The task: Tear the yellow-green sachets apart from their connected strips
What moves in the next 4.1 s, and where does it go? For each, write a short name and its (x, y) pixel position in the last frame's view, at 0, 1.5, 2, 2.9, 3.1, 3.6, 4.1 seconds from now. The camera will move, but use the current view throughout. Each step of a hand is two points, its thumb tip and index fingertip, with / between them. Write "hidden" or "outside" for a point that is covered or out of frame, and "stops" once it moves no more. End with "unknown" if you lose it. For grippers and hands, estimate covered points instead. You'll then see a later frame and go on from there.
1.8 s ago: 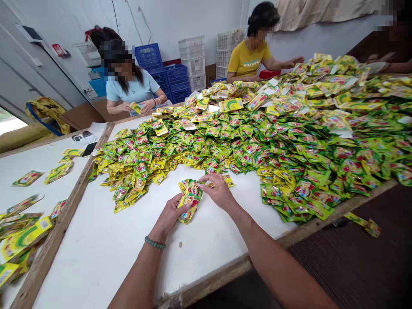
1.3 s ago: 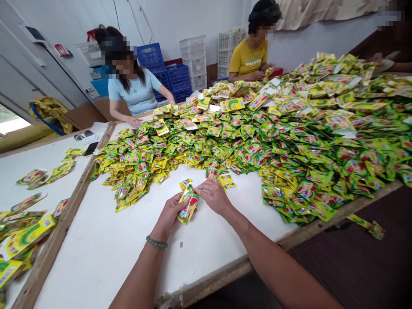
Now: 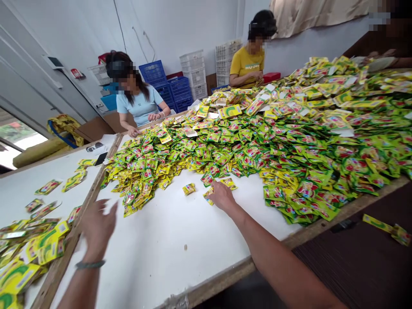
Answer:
small yellow-green carton: hidden hidden hidden hidden (188, 187) (191, 201) (192, 206)
small stack of green and yellow sachets: hidden (196, 196) (198, 190) (204, 183) (202, 192) (205, 182) (203, 192)
left hand: (116, 204)/(109, 203) (191, 196)/(187, 195) (193, 190)/(188, 189) unknown
right hand: (207, 196)/(211, 189) (196, 196)/(196, 194) (195, 192)/(196, 185) (201, 182)/(202, 180) (196, 190)/(194, 188) (204, 182)/(204, 179) (200, 191)/(202, 190)

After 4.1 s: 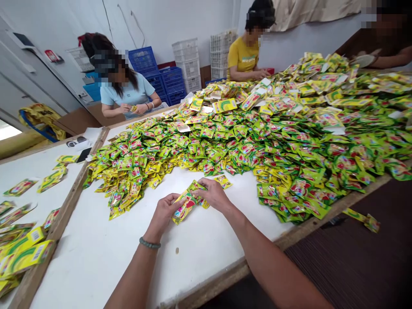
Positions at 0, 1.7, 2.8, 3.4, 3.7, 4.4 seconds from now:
small stack of green and yellow sachets: hidden hidden (196, 191) (198, 190) (204, 183) (202, 183)
right hand: (193, 190)/(195, 189) (217, 183)/(223, 177) (208, 176)/(203, 174) (200, 187)/(197, 178) (204, 179)/(204, 180) (202, 180)/(201, 178)

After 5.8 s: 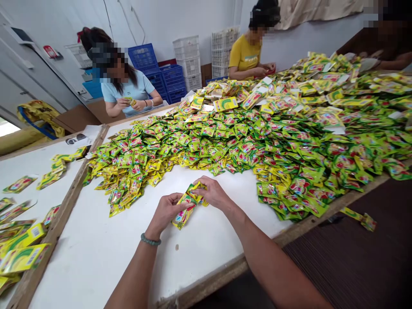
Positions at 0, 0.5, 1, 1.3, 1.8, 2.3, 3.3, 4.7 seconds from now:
small yellow-green carton: (184, 212) (183, 209) (183, 211) (182, 211) (174, 214) hidden hidden hidden
small stack of green and yellow sachets: hidden hidden hidden hidden hidden hidden (210, 172) (226, 161)
left hand: (191, 205)/(190, 201) (188, 201)/(187, 198) (188, 202)/(188, 198) (186, 198)/(186, 197) (176, 199)/(175, 201) (123, 186)/(118, 186) (210, 172)/(207, 171) (192, 143)/(198, 142)
right hand: (192, 193)/(191, 189) (193, 190)/(190, 187) (193, 193)/(186, 187) (192, 195)/(185, 188) (191, 196)/(186, 183) (198, 200)/(195, 187) unknown

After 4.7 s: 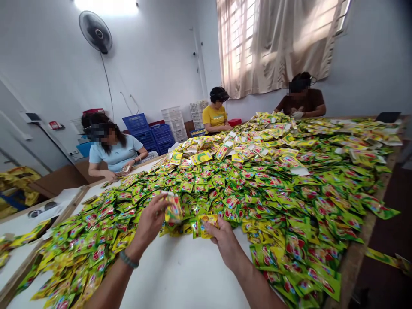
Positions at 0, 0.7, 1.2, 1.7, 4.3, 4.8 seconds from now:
small yellow-green carton: (173, 209) (176, 291) (176, 306) (166, 300) hidden hidden
small stack of green and yellow sachets: (205, 226) (188, 247) (182, 263) hidden hidden hidden
left hand: (166, 208)/(174, 204) (181, 281)/(178, 272) (184, 286)/(182, 279) (174, 280)/(174, 272) unknown
right hand: (202, 224)/(201, 222) (188, 244)/(188, 240) (181, 263)/(177, 255) (173, 271)/(172, 270) outside outside

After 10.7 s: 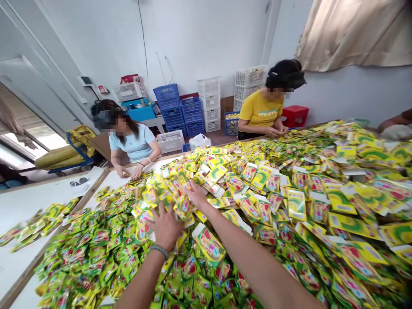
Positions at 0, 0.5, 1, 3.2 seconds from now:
heap of yellow-green cartons: (225, 185) (218, 197) (318, 208) outside
right hand: (182, 190)/(188, 181) (199, 229)/(201, 208) (353, 260)/(352, 244) outside

